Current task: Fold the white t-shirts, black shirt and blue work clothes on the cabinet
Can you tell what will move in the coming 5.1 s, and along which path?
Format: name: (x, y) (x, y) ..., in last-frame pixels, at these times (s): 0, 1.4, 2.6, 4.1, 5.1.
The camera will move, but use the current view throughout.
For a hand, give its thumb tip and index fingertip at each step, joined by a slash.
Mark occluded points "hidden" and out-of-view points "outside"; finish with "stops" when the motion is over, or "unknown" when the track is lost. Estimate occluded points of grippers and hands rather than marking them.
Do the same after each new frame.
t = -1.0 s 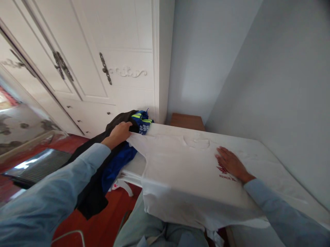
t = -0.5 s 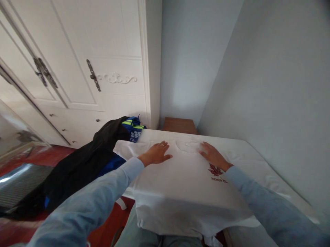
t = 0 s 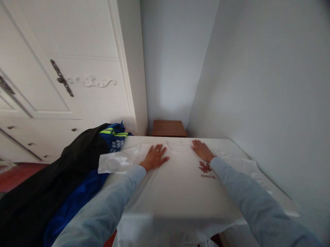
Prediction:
white t-shirt with red logo: (178, 185) (177, 188) (161, 193) (159, 193) (162, 190)
left hand: (168, 157)/(165, 148) (137, 163)/(139, 163) stops
right hand: (192, 147)/(192, 142) (139, 149)/(131, 147) (127, 154)/(125, 154) (118, 151)/(124, 152) (120, 142)/(118, 141)

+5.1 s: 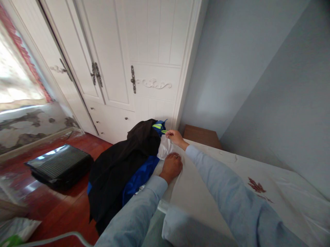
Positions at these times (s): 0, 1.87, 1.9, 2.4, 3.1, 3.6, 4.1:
white t-shirt with red logo: (201, 196) (216, 199) (217, 199) (221, 198) stops
left hand: (180, 162)/(181, 160) (202, 158)/(198, 149) (203, 159)/(198, 149) (199, 152)/(194, 144) (178, 148)/(175, 142) (177, 149)/(175, 142) (188, 148)/(186, 143)
right hand: (166, 137)/(164, 136) (247, 171)/(245, 163) (247, 171)/(245, 163) (249, 169)/(246, 161) (258, 173)/(255, 164) (299, 194)/(291, 186) (290, 191)/(287, 181)

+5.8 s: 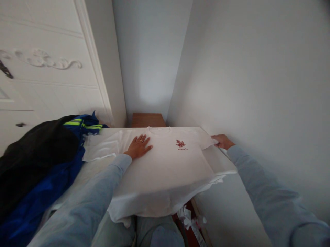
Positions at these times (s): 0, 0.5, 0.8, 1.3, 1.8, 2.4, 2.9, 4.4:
white t-shirt with red logo: (162, 168) (162, 168) (161, 167) (162, 167) (162, 167) (162, 167) (162, 166) (155, 169)

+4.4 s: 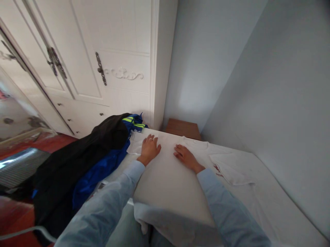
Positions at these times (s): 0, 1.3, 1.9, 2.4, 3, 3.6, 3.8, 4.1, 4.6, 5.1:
white t-shirt with red logo: (183, 184) (184, 182) (185, 182) (186, 184) (180, 181) (172, 180) (171, 181) (171, 180) (175, 180) (178, 184)
left hand: (160, 145)/(158, 140) (142, 128)/(143, 128) (160, 129)/(158, 124) (161, 143)/(162, 134) (149, 154)/(153, 150) (152, 157)/(157, 155) (154, 159)/(158, 159) (157, 161)/(160, 161) (156, 151)/(157, 146) (160, 145)/(162, 140)
right hand: (174, 154)/(172, 149) (175, 155)/(173, 149) (175, 155)/(173, 149) (176, 154)/(176, 144) (183, 149)/(181, 144) (164, 136)/(165, 134) (159, 136)/(161, 133) (160, 134)/(160, 132) (166, 153)/(168, 142) (167, 157)/(164, 153)

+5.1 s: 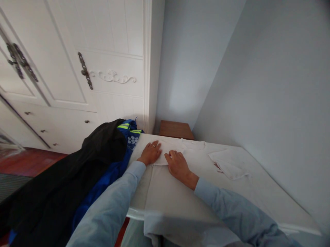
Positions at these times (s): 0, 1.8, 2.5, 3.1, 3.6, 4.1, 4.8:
white t-shirt with red logo: (188, 189) (196, 192) (193, 189) (192, 187) (192, 188) (195, 187) (193, 183)
left hand: (160, 150)/(161, 144) (162, 151)/(160, 144) (164, 153)/(159, 143) (164, 153)/(160, 144) (163, 151)/(160, 144) (165, 143)/(162, 139) (179, 155)/(177, 147)
right hand: (170, 162)/(166, 158) (199, 172)/(193, 162) (176, 161)/(174, 161) (181, 160)/(174, 160) (198, 169)/(189, 162) (215, 162)/(213, 152) (211, 160)/(209, 153)

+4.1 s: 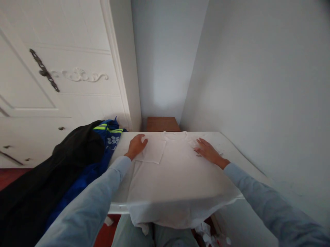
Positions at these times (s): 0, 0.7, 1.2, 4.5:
white t-shirt with red logo: (176, 174) (175, 170) (176, 174) (198, 188)
left hand: (147, 139)/(145, 135) (162, 148)/(160, 140) (164, 143)/(165, 140) (106, 217)/(110, 195)
right hand: (196, 149)/(194, 140) (193, 148)/(192, 142) (179, 152)/(179, 143) (280, 206)/(264, 190)

